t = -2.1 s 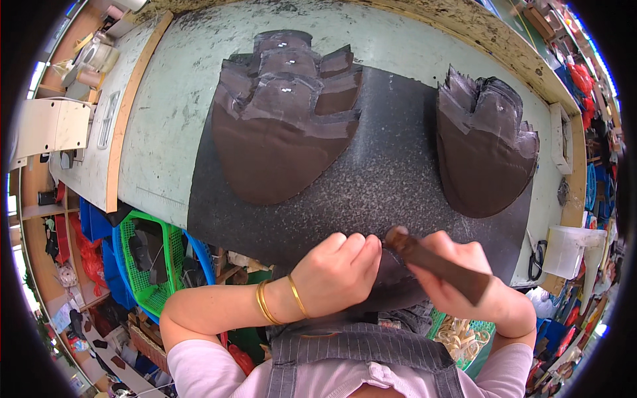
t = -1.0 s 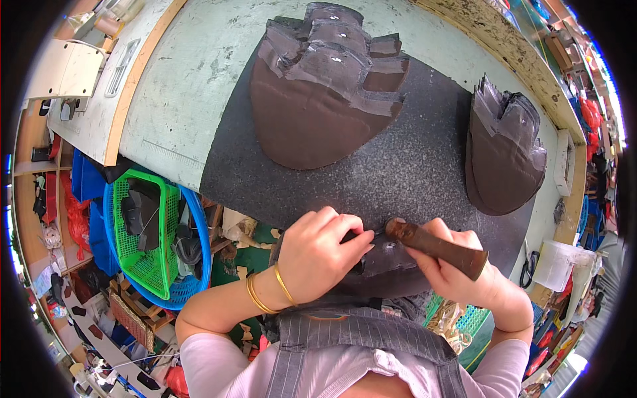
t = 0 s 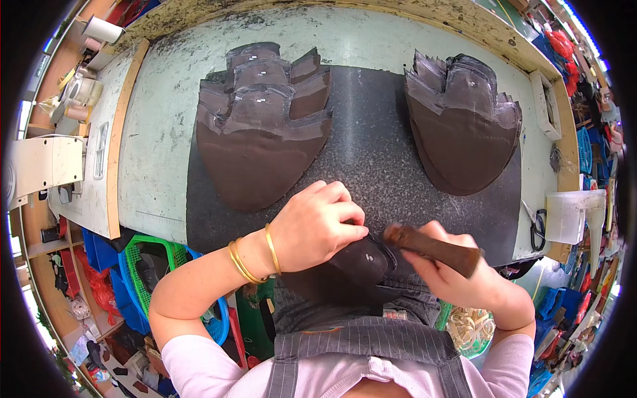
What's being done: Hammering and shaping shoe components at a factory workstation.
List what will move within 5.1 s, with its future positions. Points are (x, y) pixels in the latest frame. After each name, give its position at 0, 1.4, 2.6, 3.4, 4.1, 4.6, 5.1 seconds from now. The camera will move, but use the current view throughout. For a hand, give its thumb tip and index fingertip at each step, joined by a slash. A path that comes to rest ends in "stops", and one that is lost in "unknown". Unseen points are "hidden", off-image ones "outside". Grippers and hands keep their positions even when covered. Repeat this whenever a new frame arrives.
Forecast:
rusty cobbler's hammer: (432, 248) (429, 248) (416, 238) (546, 131) (307, 40) (295, 60) (279, 64)
dark brown shoe upper: (348, 271) (362, 272) (363, 279) (479, 129) stops
dark brown shoe upper: (259, 149) (259, 149) (259, 149) (259, 149) (240, 193) (266, 203) (238, 219)
dark brown shoe upper: (265, 78) (265, 78) (265, 78) (265, 78) (273, 131) (288, 143) (277, 154)
left hand: (351, 242)/(358, 233) (345, 251)/(353, 239) (356, 262)/(361, 236) (249, 56)/(228, 47) (212, 147)/(205, 131) (264, 145)/(241, 129) (246, 167)/(223, 155)
right hand: (411, 263)/(404, 238) (402, 262)/(377, 225) (402, 251)/(391, 226) (528, 131)/(522, 118) (274, 89)/(302, 48) (273, 113)/(295, 65) (259, 125)/(273, 74)

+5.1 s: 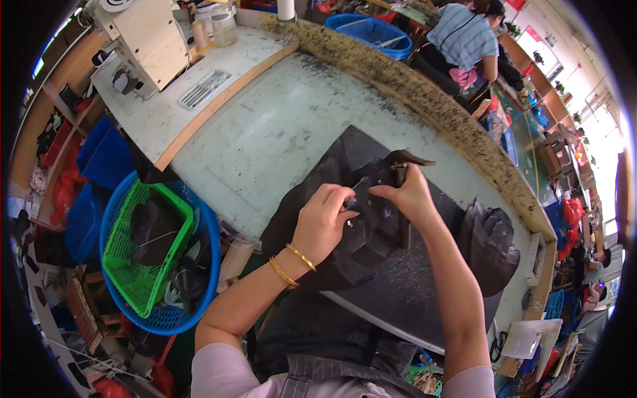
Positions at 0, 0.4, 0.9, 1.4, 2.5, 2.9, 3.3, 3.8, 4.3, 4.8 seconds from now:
rusty cobbler's hammer: (404, 161) (407, 157) (443, 243) (460, 272) (432, 283) (443, 278) (439, 282) (432, 284) (439, 281) (433, 273)
dark brown shoe upper: (317, 244) (336, 277) (372, 284) (403, 295) (416, 316) (426, 315) (430, 319) (424, 316) (426, 317) (430, 316)
dark brown shoe upper: (370, 217) (349, 208) (340, 196) stops
left hand: (353, 212)/(352, 195) (345, 253)/(350, 246) (389, 247)/(393, 214) (390, 266)/(395, 225) (407, 272)/(409, 255) (415, 271)/(416, 256) stops
right hand: (370, 190)/(391, 163) (376, 180)/(397, 162) (406, 269)/(415, 231) (427, 289)/(434, 262) (409, 276)/(431, 274) (419, 272)/(442, 270) (422, 274)/(444, 276) (420, 276)/(439, 276) (421, 276)/(443, 274) (414, 273)/(434, 269)

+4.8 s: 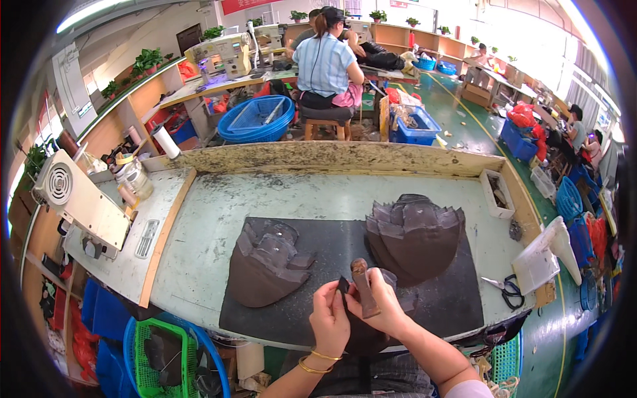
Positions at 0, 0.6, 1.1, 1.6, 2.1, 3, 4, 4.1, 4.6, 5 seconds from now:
rusty cobbler's hammer: (364, 288) (367, 290) (371, 286) (367, 283) (366, 289) (386, 283) (374, 285) (384, 274) (377, 279) (405, 278)
left hand: (338, 294)/(334, 285) (338, 291)/(335, 280) (340, 289)/(336, 279) (340, 286)/(337, 275) (339, 291)/(337, 281) (338, 290)/(334, 278) (340, 295)/(333, 283) (339, 296)/(331, 283) (341, 299)/(325, 283) (325, 295)/(317, 290)
right hand: (346, 298)/(362, 285) (349, 296)/(366, 284) (351, 293)/(371, 281) (352, 293)/(369, 278) (350, 297)/(369, 282) (357, 297)/(371, 278) (355, 292)/(369, 278) (354, 294)/(368, 279) (349, 296)/(358, 283) (376, 302)/(385, 271)

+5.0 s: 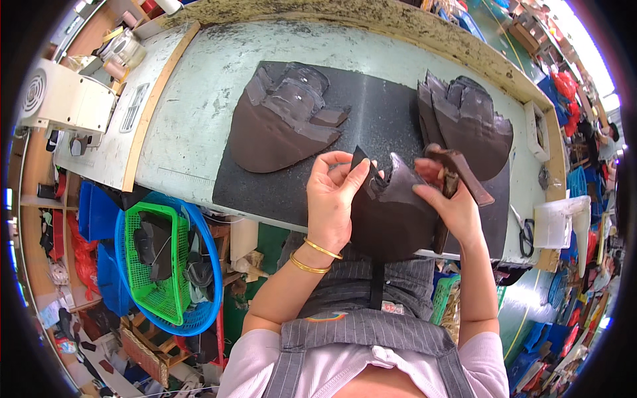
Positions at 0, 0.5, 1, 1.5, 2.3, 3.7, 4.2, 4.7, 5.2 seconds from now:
rusty cobbler's hammer: (457, 171) (432, 190) (461, 219) (424, 247) (441, 215) (439, 204) (419, 209) (410, 212) (458, 193)
dark brown shoe upper: (392, 213) (393, 234) (390, 234) (382, 236) (387, 231) (392, 233) (383, 238) (376, 241) (385, 233)
left hand: (363, 165)/(352, 158) (389, 208)/(387, 176) (389, 202)/(397, 192) (387, 196)/(390, 193) (378, 203)/(385, 196) (373, 210)/(381, 199) (364, 213)/(374, 203) (354, 220)/(362, 207) (357, 217)/(363, 207)
right hand: (418, 190)/(433, 155) (399, 218)/(417, 181) (443, 228)/(456, 208) (416, 264)/(421, 232) (421, 224)/(414, 203) (419, 220)/(403, 192) (415, 221)/(398, 198) (406, 220)/(387, 197) (437, 210)/(432, 191)

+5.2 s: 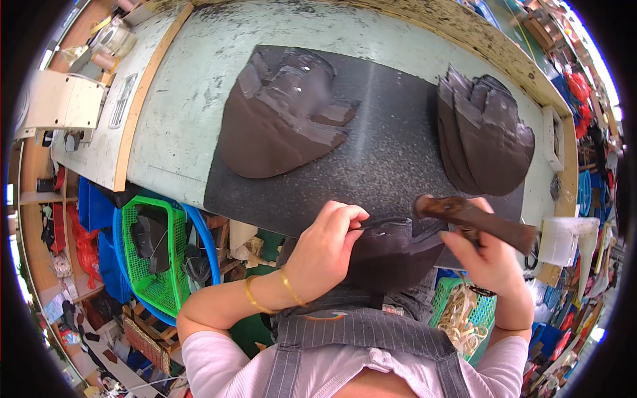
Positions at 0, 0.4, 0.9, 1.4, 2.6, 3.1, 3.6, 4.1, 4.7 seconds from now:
rusty cobbler's hammer: (475, 219) (435, 253) (431, 244) (441, 231) (420, 244) (417, 246) (516, 227) (442, 123) (293, 50)
dark brown shoe upper: (390, 255) (359, 265) (366, 265) (370, 262) (380, 269) (366, 276) (481, 161) (491, 137) (491, 137)
dark brown shoe upper: (277, 124) (277, 124) (277, 124) (277, 124) (277, 124) (277, 124) (277, 124) (292, 126) (241, 233)
left hand: (360, 231)/(368, 222) (372, 224)/(380, 218) (359, 231)/(371, 225) (357, 234)/(367, 225) (359, 244)/(365, 231) (364, 254)/(362, 234) (486, 137)/(498, 101) (296, 95)/(286, 74) (255, 205)/(253, 196)
right hand: (450, 234)/(447, 213) (416, 263)/(411, 236) (413, 252)/(405, 223) (411, 248)/(400, 216) (407, 255)/(392, 213) (403, 253)/(389, 219) (512, 230)/(504, 236) (414, 146)/(417, 130) (272, 82)/(293, 69)

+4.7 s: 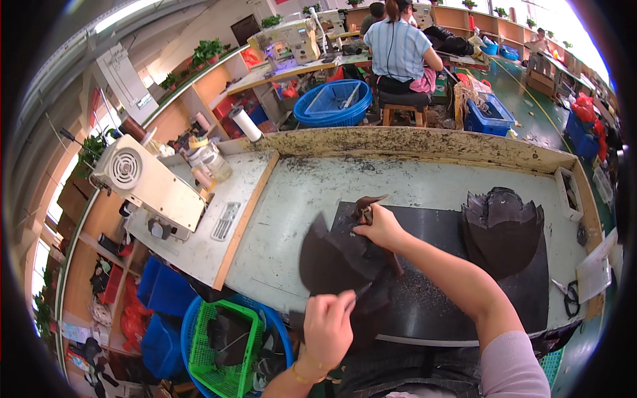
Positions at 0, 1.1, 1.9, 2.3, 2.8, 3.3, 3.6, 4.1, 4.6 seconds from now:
rusty cobbler's hammer: (366, 207) (479, 330) (483, 312) (477, 317) (477, 310) (474, 311) (471, 312) (466, 309) (464, 307)
dark brown shoe upper: (350, 316) (444, 333) (442, 332) (437, 333) (445, 334) (443, 336) (437, 334) (435, 336) (432, 337)
left hand: (352, 307)/(354, 300) (441, 308)/(445, 300) (434, 315)/(442, 309) (434, 313)/(440, 307) (433, 320)/(439, 312) (430, 321)/(436, 315) (424, 322)/(431, 313) (419, 327)/(425, 317) (413, 331)/(419, 322)
right hand: (355, 230)/(367, 220) (468, 340)/(470, 319) (472, 322)/(467, 308) (466, 324)/(463, 313) (470, 318)/(462, 301) (466, 321)/(455, 304) (462, 323)/(453, 309) (457, 321)/(447, 310) (452, 322)/(440, 306)

